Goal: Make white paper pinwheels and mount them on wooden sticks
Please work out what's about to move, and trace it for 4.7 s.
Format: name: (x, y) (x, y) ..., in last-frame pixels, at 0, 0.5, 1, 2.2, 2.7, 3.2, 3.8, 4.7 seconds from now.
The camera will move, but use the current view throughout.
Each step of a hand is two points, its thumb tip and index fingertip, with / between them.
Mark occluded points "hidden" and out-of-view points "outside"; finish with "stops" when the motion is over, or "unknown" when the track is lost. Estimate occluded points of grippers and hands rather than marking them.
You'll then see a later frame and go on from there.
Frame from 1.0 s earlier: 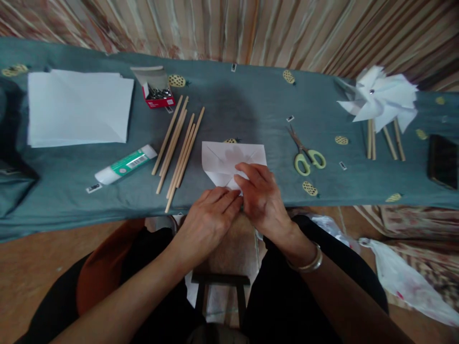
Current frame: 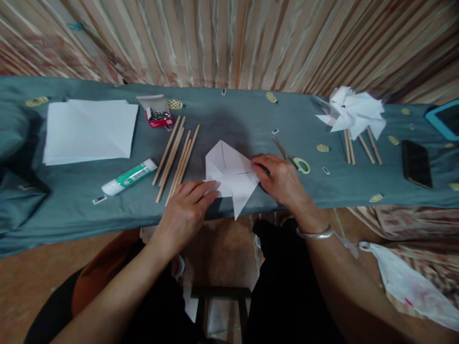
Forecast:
left hand: (209, 199)/(219, 192) (202, 187)/(214, 181) (238, 221)/(248, 210) (215, 207)/(227, 204) (225, 215)/(233, 201) (221, 216)/(230, 202) (222, 215)/(228, 199) (222, 215)/(228, 198)
right hand: (256, 166)/(249, 164) (264, 180)/(260, 181) (261, 190)/(252, 177) (244, 212)/(237, 205) (240, 198)/(237, 198) (232, 191)/(232, 192) (230, 189)/(230, 185) (230, 188)/(226, 188)

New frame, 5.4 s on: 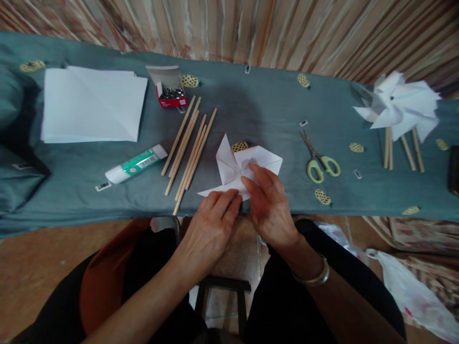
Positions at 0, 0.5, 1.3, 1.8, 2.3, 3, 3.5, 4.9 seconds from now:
white paper pinwheel: (242, 175) (242, 176) (244, 175) (246, 174) (249, 174) (261, 173) (258, 176) (255, 174)
left hand: (235, 215)/(244, 199) (236, 215)/(243, 198) (235, 208)/(243, 197) (229, 202)/(241, 191) (224, 194)/(236, 183) (254, 214)/(262, 203) (254, 211)/(256, 203) (249, 212)/(258, 200)
right hand: (251, 194)/(236, 181) (252, 192)/(235, 182) (276, 173)/(268, 152) (280, 163)/(277, 146) (284, 175)/(281, 164) (288, 191)/(285, 185) (289, 199)/(288, 187) (263, 186)/(257, 189)

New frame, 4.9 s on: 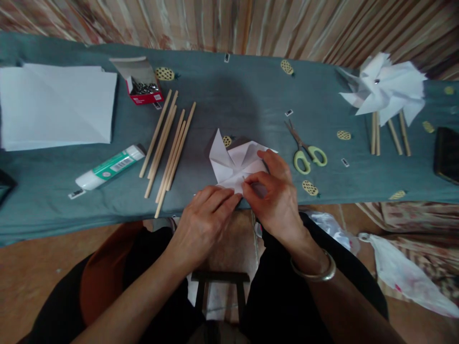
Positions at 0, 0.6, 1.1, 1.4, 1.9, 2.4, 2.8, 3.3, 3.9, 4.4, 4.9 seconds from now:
left hand: (234, 210)/(242, 197) (233, 207)/(241, 194) (235, 209)/(245, 193) (235, 207)/(248, 193) (234, 205)/(247, 191) (236, 206)/(246, 191) (237, 204)/(248, 191) (220, 190)/(231, 180) (224, 178)/(236, 174) (229, 179)/(237, 175) (228, 179)/(238, 176)
right hand: (247, 182)/(241, 186) (248, 182)/(244, 185) (250, 182)/(246, 185) (251, 182)/(246, 185) (251, 182)/(241, 182) (248, 182)/(240, 178) (246, 182)/(235, 178) (245, 180)/(232, 181) (249, 182)/(234, 176) (248, 185)/(234, 175) (248, 184)/(237, 171)

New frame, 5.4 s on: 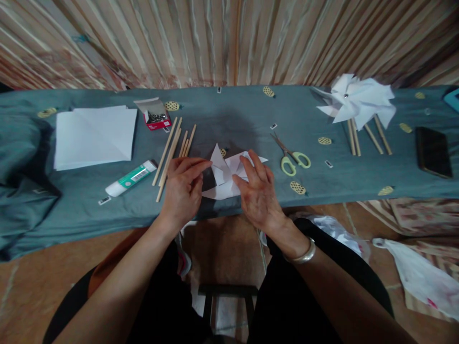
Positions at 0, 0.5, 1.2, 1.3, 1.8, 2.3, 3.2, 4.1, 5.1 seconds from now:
left hand: (199, 173)/(214, 165) (201, 174)/(217, 167) (217, 172)/(229, 171) (218, 175)/(229, 176) (222, 174)/(230, 175) (223, 174)/(230, 176) (224, 175)/(230, 172) (225, 180)/(231, 175) (222, 183)/(232, 175)
right hand: (242, 185)/(231, 180) (237, 183)/(228, 183) (242, 182)/(233, 177) (240, 182)/(233, 177) (237, 182)/(229, 178) (241, 183)/(227, 176) (255, 183)/(240, 172) (240, 185)/(241, 187) (236, 188)/(238, 188)

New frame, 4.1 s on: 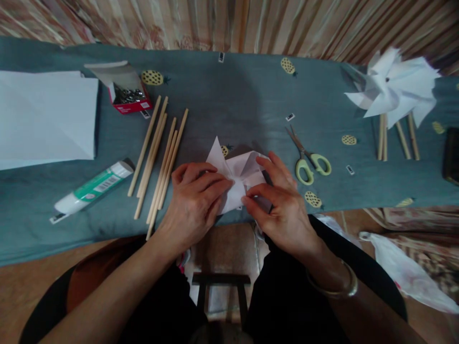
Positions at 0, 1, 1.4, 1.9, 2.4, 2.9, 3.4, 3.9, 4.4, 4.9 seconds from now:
left hand: (226, 192)/(234, 185) (223, 196)/(236, 186) (223, 195)/(236, 185) (225, 197)/(239, 191) (225, 196)/(239, 189) (226, 194)/(239, 187) (229, 194)/(239, 188) (227, 193)/(241, 189) (228, 194)/(240, 188) (203, 181)/(207, 150)
right hand: (246, 198)/(246, 199) (240, 203)/(242, 203) (242, 205)/(245, 210) (249, 194)/(250, 200) (248, 191)/(250, 198) (249, 191)/(250, 197) (261, 180)/(263, 177) (244, 175)/(262, 139) (239, 174)/(251, 137) (239, 175)/(240, 144)

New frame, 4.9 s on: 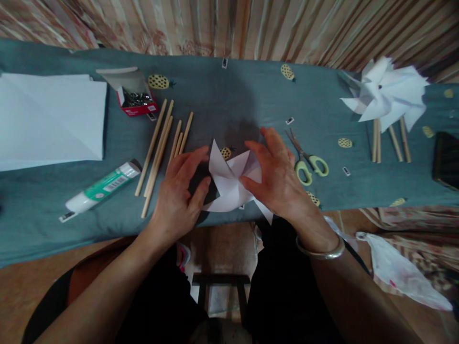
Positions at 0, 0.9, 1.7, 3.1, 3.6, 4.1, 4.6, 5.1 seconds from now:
white paper pinwheel: (239, 179) (239, 180) (244, 180) (247, 190) (255, 206) (252, 204) (255, 192) (256, 185)
left hand: (209, 181)/(212, 152) (236, 194)/(201, 147) (235, 184)/(223, 159) (229, 184)/(239, 181) (268, 225)/(261, 193) (267, 227)/(257, 183) (265, 219)/(244, 180) (260, 210)/(246, 159)
right hand: (242, 176)/(243, 146) (239, 177)/(246, 144) (243, 175)/(249, 144) (245, 186)/(262, 150) (251, 198)/(268, 160) (253, 197)/(270, 158) (257, 191)/(286, 149) (257, 186)/(289, 145)

